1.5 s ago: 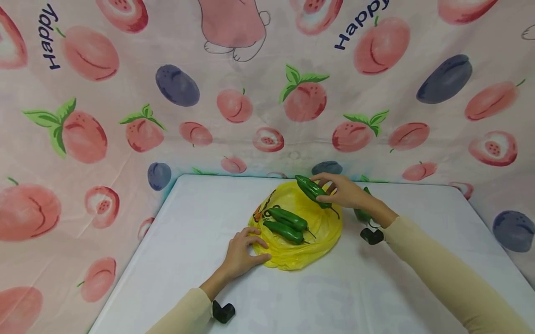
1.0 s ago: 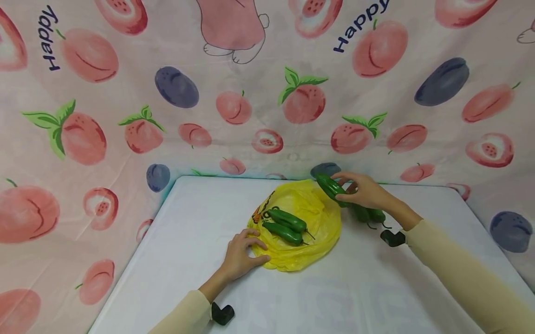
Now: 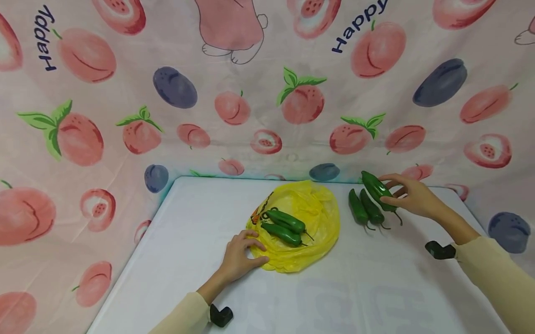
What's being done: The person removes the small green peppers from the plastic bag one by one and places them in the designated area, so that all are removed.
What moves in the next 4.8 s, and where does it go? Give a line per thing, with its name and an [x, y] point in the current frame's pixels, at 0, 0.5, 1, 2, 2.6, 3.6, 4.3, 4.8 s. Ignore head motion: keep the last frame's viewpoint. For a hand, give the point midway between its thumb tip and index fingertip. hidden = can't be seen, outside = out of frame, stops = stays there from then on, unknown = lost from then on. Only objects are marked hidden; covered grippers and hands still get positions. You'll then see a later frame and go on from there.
green pepper: [378, 190] [384, 192] [389, 196] [386, 207] stops
right hand: [379, 191] [385, 192] [389, 195] [387, 204] [386, 204] [386, 205] [389, 202] [389, 187]

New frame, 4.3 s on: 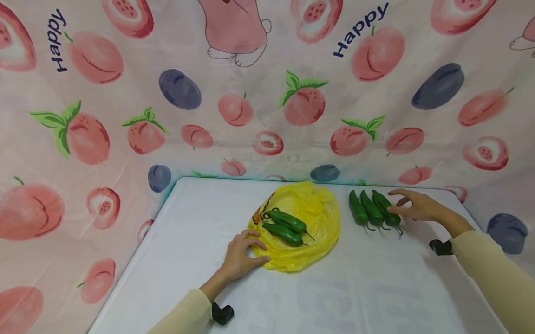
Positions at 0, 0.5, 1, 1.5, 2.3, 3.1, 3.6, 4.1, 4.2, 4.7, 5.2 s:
right hand: [389, 203] [389, 187] [382, 181] [366, 181] [332, 188] [302, 198] [291, 207] [286, 217] [286, 218] [286, 222] [286, 222]

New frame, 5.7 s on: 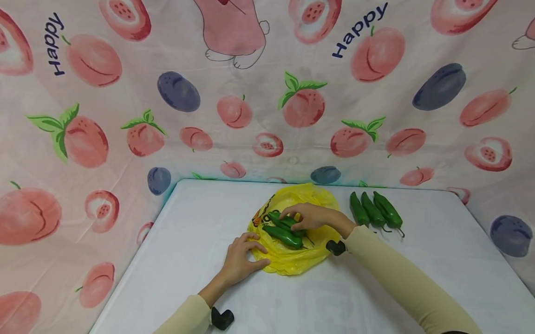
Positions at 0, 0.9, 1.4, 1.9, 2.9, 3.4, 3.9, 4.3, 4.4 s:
green pepper: [287, 223] [287, 220] [289, 218] [293, 216] [326, 222] [344, 228] [357, 232] [364, 237] [365, 238]
right hand: [287, 225] [286, 223] [287, 221] [292, 220] [327, 226] [344, 232] [357, 236] [363, 240] [363, 241]

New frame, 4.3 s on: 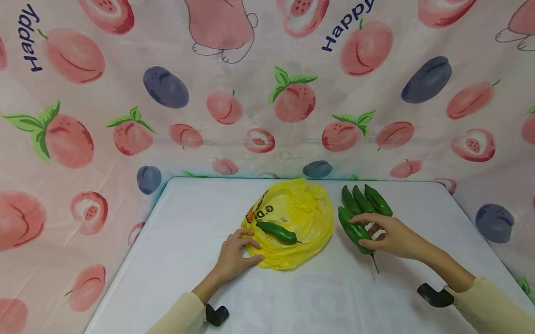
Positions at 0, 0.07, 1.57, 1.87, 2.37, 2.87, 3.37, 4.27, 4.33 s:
green pepper: [355, 230] [356, 231] [361, 241] [361, 242] [361, 242] [361, 241] [361, 242] [360, 247] [360, 247]
right hand: [355, 233] [355, 234] [359, 239] [358, 239] [358, 239] [358, 239] [358, 239] [363, 241] [363, 241]

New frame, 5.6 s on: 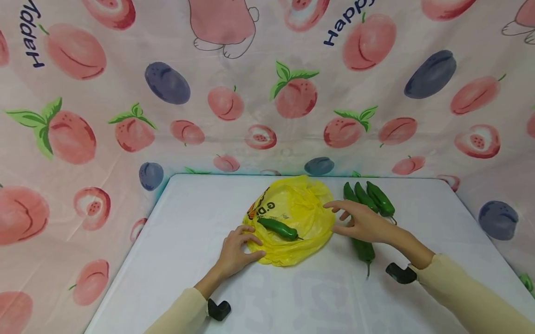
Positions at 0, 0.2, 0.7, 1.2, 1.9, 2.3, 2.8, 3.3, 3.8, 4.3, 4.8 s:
green pepper: [278, 227] [278, 227] [278, 227] [278, 227] [278, 227] [279, 228] [279, 228] [279, 228] [278, 227] [278, 220] [279, 216]
right hand: [328, 219] [316, 217] [296, 216] [284, 217] [275, 222] [273, 225] [273, 226] [273, 227] [273, 226] [275, 220] [274, 216]

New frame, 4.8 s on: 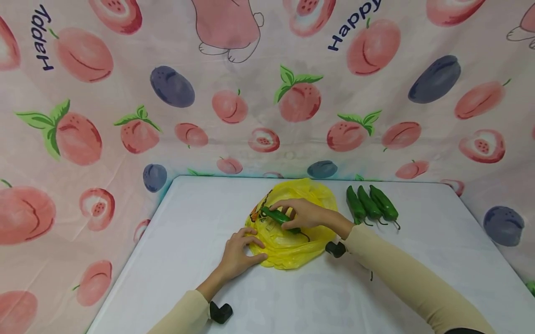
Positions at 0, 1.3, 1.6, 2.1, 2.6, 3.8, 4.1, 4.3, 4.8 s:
green pepper: [282, 219] [284, 203] [291, 202] [308, 204] [329, 208] [384, 225] [388, 229] [388, 234] [387, 242]
right hand: [277, 219] [281, 203] [288, 201] [305, 202] [327, 205] [383, 220] [389, 224] [389, 228] [384, 233]

